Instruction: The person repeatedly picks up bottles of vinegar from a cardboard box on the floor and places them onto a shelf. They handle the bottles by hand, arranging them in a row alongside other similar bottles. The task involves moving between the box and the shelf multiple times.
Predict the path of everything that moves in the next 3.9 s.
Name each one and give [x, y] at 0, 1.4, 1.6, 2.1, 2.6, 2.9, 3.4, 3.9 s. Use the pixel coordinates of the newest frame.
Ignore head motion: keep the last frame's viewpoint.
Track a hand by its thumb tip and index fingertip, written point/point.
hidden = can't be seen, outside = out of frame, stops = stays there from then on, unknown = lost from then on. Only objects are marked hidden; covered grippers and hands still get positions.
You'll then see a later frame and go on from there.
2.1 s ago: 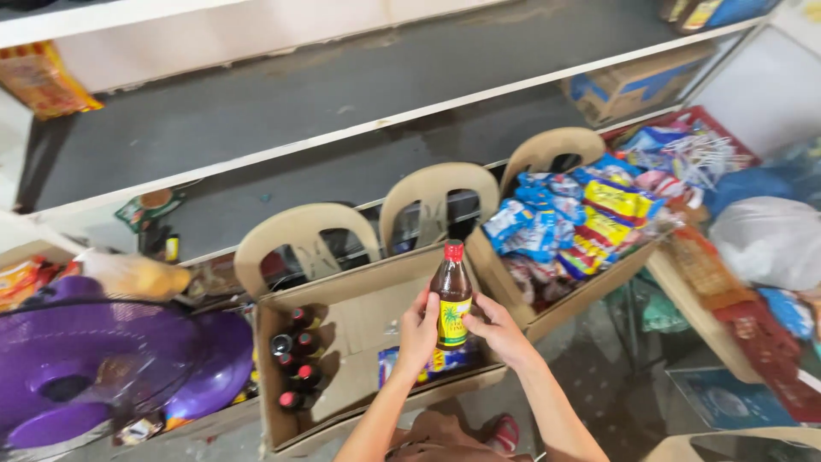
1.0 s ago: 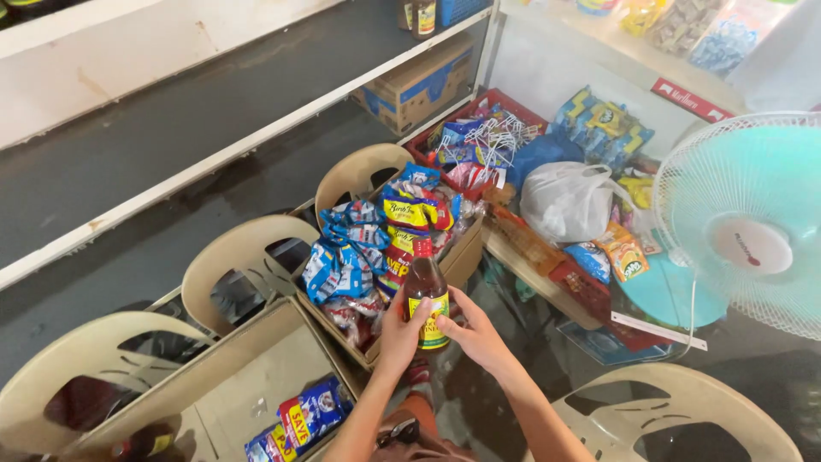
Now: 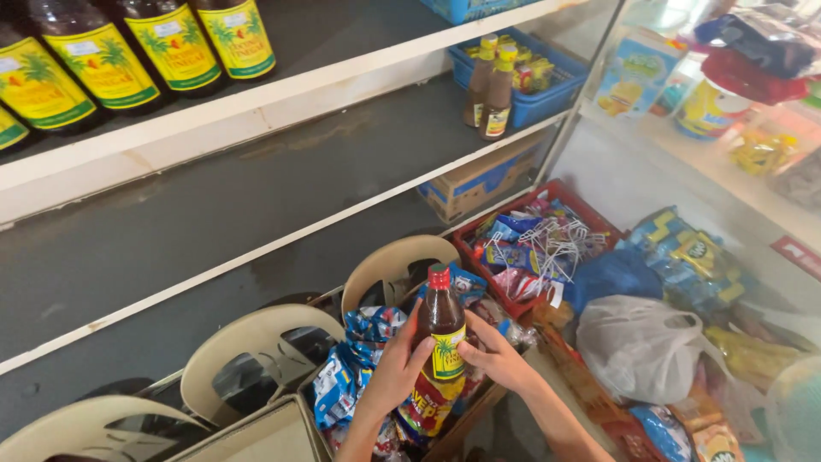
vinegar bottle with red cap and yellow label: [444, 327] outside outside outside outside outside outside outside
left hand: [432, 338]/[422, 299] [459, 9]/outside outside outside [363, 32]/[346, 12] [371, 35]/outside [372, 40]/outside [373, 43]/outside
right hand: [459, 344]/[451, 311] [453, 38]/outside [419, 1]/outside [376, 16]/outside outside [315, 0]/outside [297, 2]/outside outside

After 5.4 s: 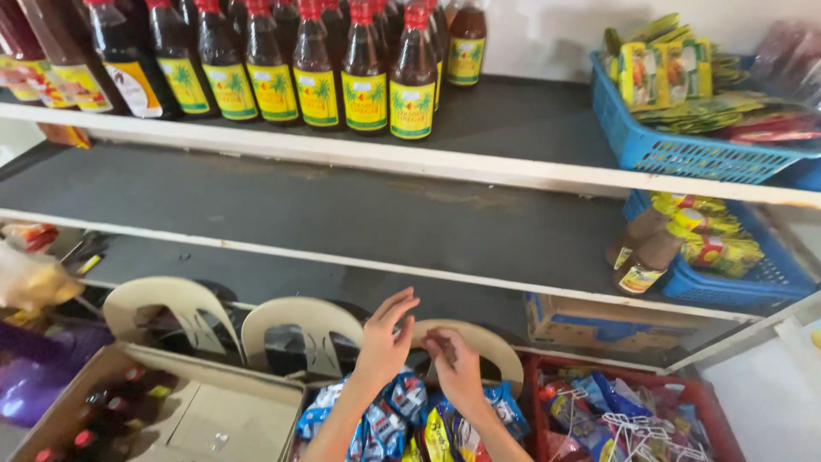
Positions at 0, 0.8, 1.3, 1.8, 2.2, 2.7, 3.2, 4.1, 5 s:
vinegar bottle with red cap and yellow label: [132, 408] [132, 408] [132, 408] [132, 408] [132, 408] [132, 408] [132, 408] [144, 381] [53, 402]
left hand: [410, 317]/[415, 300] outside outside outside outside outside [87, 457]/[93, 444] [106, 441]/[116, 432] [32, 401]/[68, 397]
right hand: [434, 343]/[432, 334] outside outside outside outside [159, 449]/[166, 453] [128, 441]/[143, 439] [126, 382]/[138, 368] [23, 360]/[40, 353]

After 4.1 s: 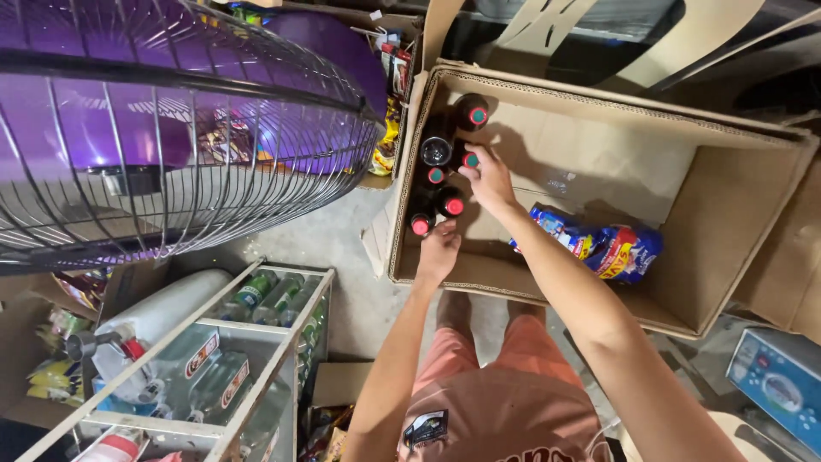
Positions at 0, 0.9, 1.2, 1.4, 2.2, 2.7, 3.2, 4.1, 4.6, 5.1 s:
vinegar bottle with red cap and yellow label: [467, 158] [566, 296] [656, 363] [723, 385] outside outside outside outside hidden hidden
left hand: [457, 236]/[453, 221] [520, 282]/[541, 257] [607, 352]/[625, 305] [678, 373]/[694, 327] outside outside outside outside outside unknown
right hand: [460, 168]/[466, 143] [612, 278]/[605, 245] [748, 374]/[739, 328] [777, 445]/[790, 390] outside outside outside outside unknown

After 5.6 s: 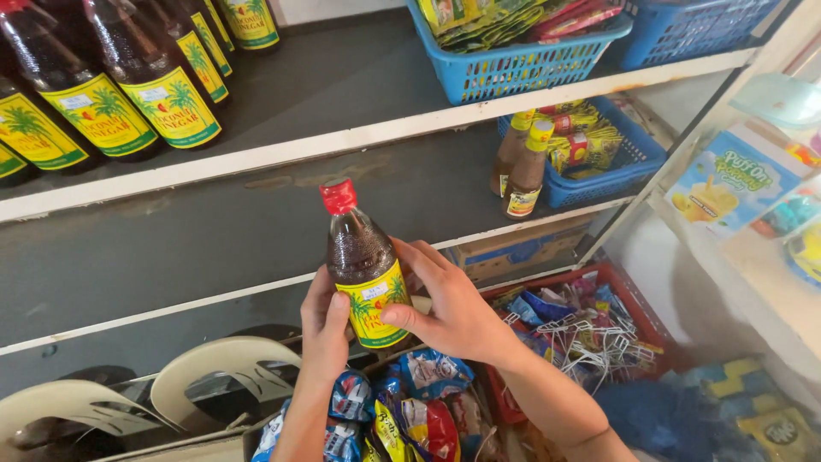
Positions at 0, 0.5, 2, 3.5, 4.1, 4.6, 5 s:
vinegar bottle with red cap and yellow label: [367, 271] [378, 261] [297, 38] [285, 32] [285, 32] hidden hidden
left hand: [343, 292]/[351, 258] [355, 282]/[360, 252] [315, 95]/[298, 83] [305, 88]/[297, 78] [264, 375]/[267, 358] outside outside
right hand: [379, 314]/[386, 241] [374, 309]/[389, 233] [281, 54]/[293, 24] [287, 34]/[307, 10] [319, 390]/[324, 379] outside outside

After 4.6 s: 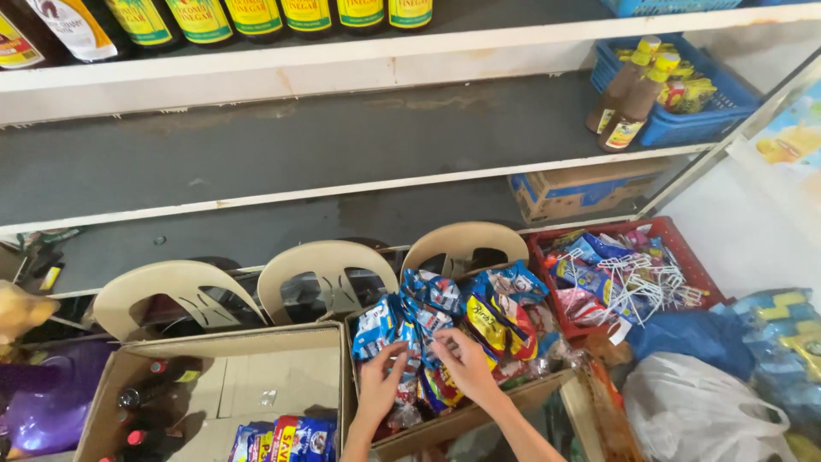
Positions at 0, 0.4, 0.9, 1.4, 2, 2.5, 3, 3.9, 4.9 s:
vinegar bottle with red cap and yellow label: [174, 371] [174, 371] [174, 371] [174, 371] [174, 371] [174, 371] [179, 378] [168, 415] [423, 449]
left hand: [405, 356]/[407, 344] [434, 386]/[439, 376] [453, 404]/[457, 389] [346, 406]/[349, 393] outside/[171, 447] [174, 439]/[176, 417] [185, 416]/[180, 388] [158, 416]/[190, 409] [397, 431]/outside
right hand: [434, 346]/[435, 338] [465, 390]/[462, 381] [464, 414]/[457, 402] [356, 410]/[353, 400] [170, 442]/[177, 439] [180, 397]/[188, 395] [185, 384]/[170, 373] [134, 387]/[128, 370] [444, 459]/[451, 420]

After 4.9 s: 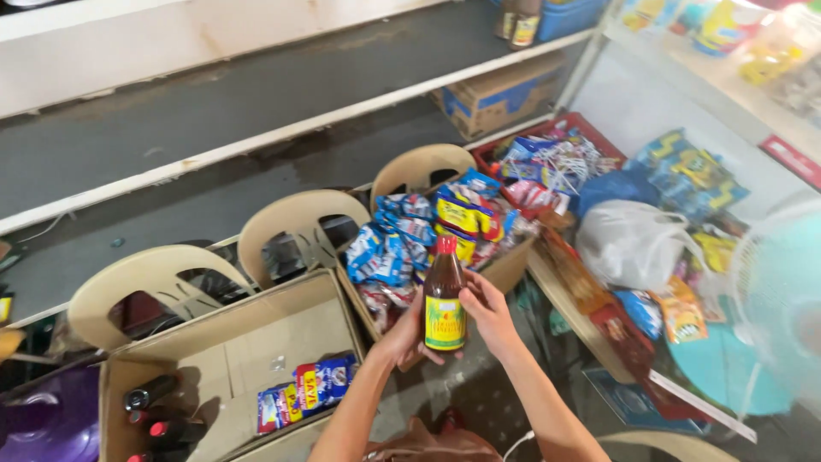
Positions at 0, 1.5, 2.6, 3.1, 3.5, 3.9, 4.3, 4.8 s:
vinegar bottle with red cap and yellow label: [444, 298] [488, 156] [513, 65] outside outside outside outside outside
left hand: [422, 286]/[463, 309] [475, 159]/[474, 155] [502, 72]/[500, 71] outside outside outside outside outside
right hand: [463, 291]/[459, 270] [512, 145]/[502, 129] [560, 48]/[536, 19] outside outside outside outside outside

